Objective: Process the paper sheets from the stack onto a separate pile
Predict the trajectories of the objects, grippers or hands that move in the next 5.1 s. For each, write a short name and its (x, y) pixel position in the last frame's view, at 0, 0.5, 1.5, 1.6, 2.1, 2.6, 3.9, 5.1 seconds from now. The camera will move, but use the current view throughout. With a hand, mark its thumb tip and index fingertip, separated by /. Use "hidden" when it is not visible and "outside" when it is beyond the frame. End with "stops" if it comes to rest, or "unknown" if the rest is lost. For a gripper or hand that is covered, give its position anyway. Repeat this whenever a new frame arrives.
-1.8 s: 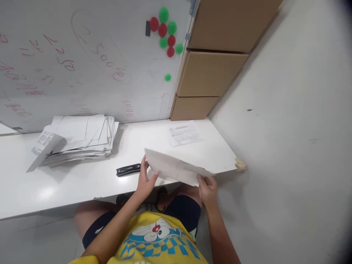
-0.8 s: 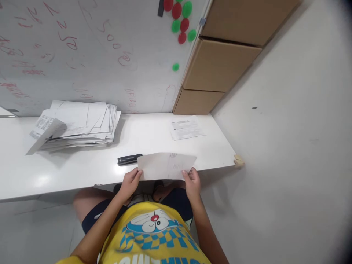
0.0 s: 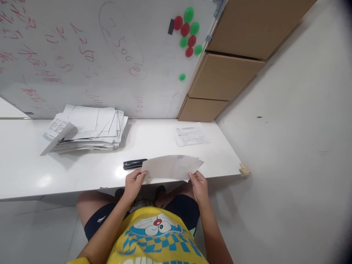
white paper sheets with round stamp: (171, 168) (168, 172) (165, 176) (164, 176) (165, 177) (193, 132) (193, 135) (193, 135)
white paper sheets with text block: hidden hidden hidden hidden hidden hidden (121, 135) (188, 164)
left hand: (145, 171)/(147, 173) (140, 170)/(140, 163) (143, 165)/(147, 157) (143, 164)/(147, 157) (141, 165)/(145, 156) (139, 163)/(142, 158) (125, 149)/(130, 146) (194, 183)/(198, 172)
right hand: (189, 172)/(187, 169) (188, 174)/(187, 173) (184, 175)/(182, 174) (183, 175)/(181, 174) (184, 173)/(182, 173) (207, 131)/(206, 132) (200, 156)/(196, 156) (203, 171)/(189, 165)

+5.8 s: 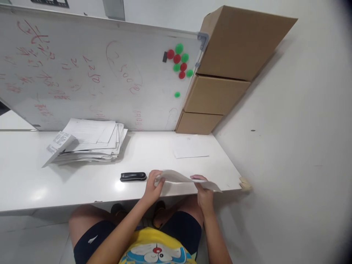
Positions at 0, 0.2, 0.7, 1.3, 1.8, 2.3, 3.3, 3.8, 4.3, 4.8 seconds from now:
white paper sheets with text block: (181, 180) (182, 172) (185, 180) (170, 184) (166, 189) (164, 189) (191, 149) stops
paper sheets with printed table and text: (59, 147) (59, 147) (59, 147) (59, 147) (59, 147) (59, 147) (59, 147) (59, 147) (102, 145) (168, 169)
left hand: (162, 178)/(163, 173) (156, 176)/(159, 167) (163, 178)/(165, 171) (139, 179)/(142, 173) (139, 178)/(141, 172) (135, 178)/(144, 171) (136, 178)/(142, 169) (119, 169)/(125, 159) (103, 171)/(107, 164) (95, 143)/(92, 138)
right hand: (193, 180)/(192, 178) (194, 179)/(194, 174) (199, 184)/(196, 182) (183, 187)/(182, 183) (180, 190)/(178, 186) (179, 187)/(176, 184) (205, 144)/(203, 144) (199, 145)/(204, 141) (144, 159)/(139, 157) (157, 179)/(169, 168)

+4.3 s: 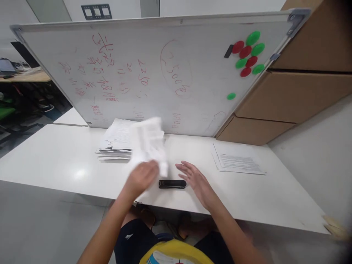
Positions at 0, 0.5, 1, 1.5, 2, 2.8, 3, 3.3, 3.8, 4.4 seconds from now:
paper sheets with printed table and text: (149, 145) (221, 183) (235, 197) (240, 204) (234, 204) (236, 205) (238, 198) (247, 197) (247, 207) (222, 202)
left hand: (148, 171)/(151, 165) (137, 141)/(134, 135) (139, 141)/(133, 136) (145, 139)/(144, 133) (240, 231)/(240, 214) (210, 191)/(205, 190) (210, 191)/(204, 187) (214, 192)/(210, 186) (219, 197)/(216, 196) (180, 184)/(180, 177)
right hand: (196, 168)/(185, 163) (206, 191)/(216, 180) (212, 203)/(222, 191) (217, 209)/(223, 197) (231, 225)/(226, 218) (263, 222)/(262, 207) (262, 213)/(267, 201) (256, 208)/(255, 199) (263, 211)/(255, 207) (237, 204)/(230, 200)

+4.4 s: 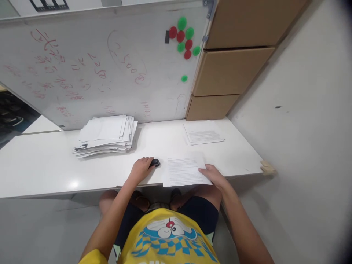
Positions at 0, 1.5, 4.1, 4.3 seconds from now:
paper sheets with printed table and text: (185, 170) (189, 168) (204, 131) (204, 131)
left hand: (153, 165)/(154, 159) (150, 164)/(154, 158) (199, 190)/(201, 181) (169, 161)/(171, 153)
right hand: (197, 169)/(194, 168) (202, 164)/(199, 163) unknown

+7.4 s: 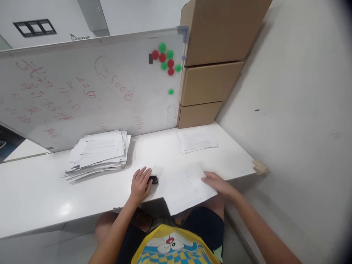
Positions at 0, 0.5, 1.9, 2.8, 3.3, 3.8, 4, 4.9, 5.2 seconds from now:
faintly printed white paper sheets: (186, 188) (195, 141) stops
paper sheets with filled-in form: hidden hidden (180, 183) (193, 176) (185, 185) (185, 189) (181, 189) (178, 192) (178, 195)
left hand: (150, 180)/(153, 171) (123, 170)/(126, 165) unknown
right hand: (200, 178)/(197, 177) (206, 138)/(209, 133) (191, 174)/(189, 171) (208, 175)/(207, 171) (203, 187)/(199, 182) (202, 192)/(199, 188) (198, 190)/(195, 185) (193, 190)/(189, 186) (197, 191)/(192, 186)

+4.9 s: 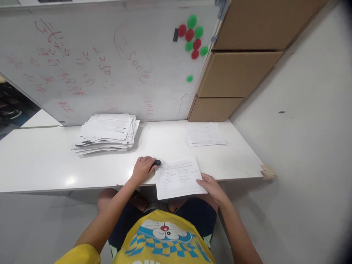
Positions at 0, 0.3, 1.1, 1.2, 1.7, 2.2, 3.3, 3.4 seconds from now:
paper sheets with filled-in form: (180, 178) (179, 180) (206, 133) stops
paper sheets with dense text lines: (112, 127) (112, 127) (114, 123) (120, 126) (181, 157) (207, 173) (200, 165) (191, 167)
left hand: (156, 165)/(156, 160) (154, 163)/(154, 157) (123, 137)/(121, 131) (126, 139)/(129, 133) (171, 171)/(181, 164) (182, 168)/(187, 166) (177, 169)/(182, 166) (164, 167)/(167, 160)
right hand: (195, 179)/(191, 175) (198, 180)/(193, 175) (234, 144)/(239, 136) (230, 152)/(231, 147) (186, 162)/(187, 155) (218, 180)/(217, 174) unknown

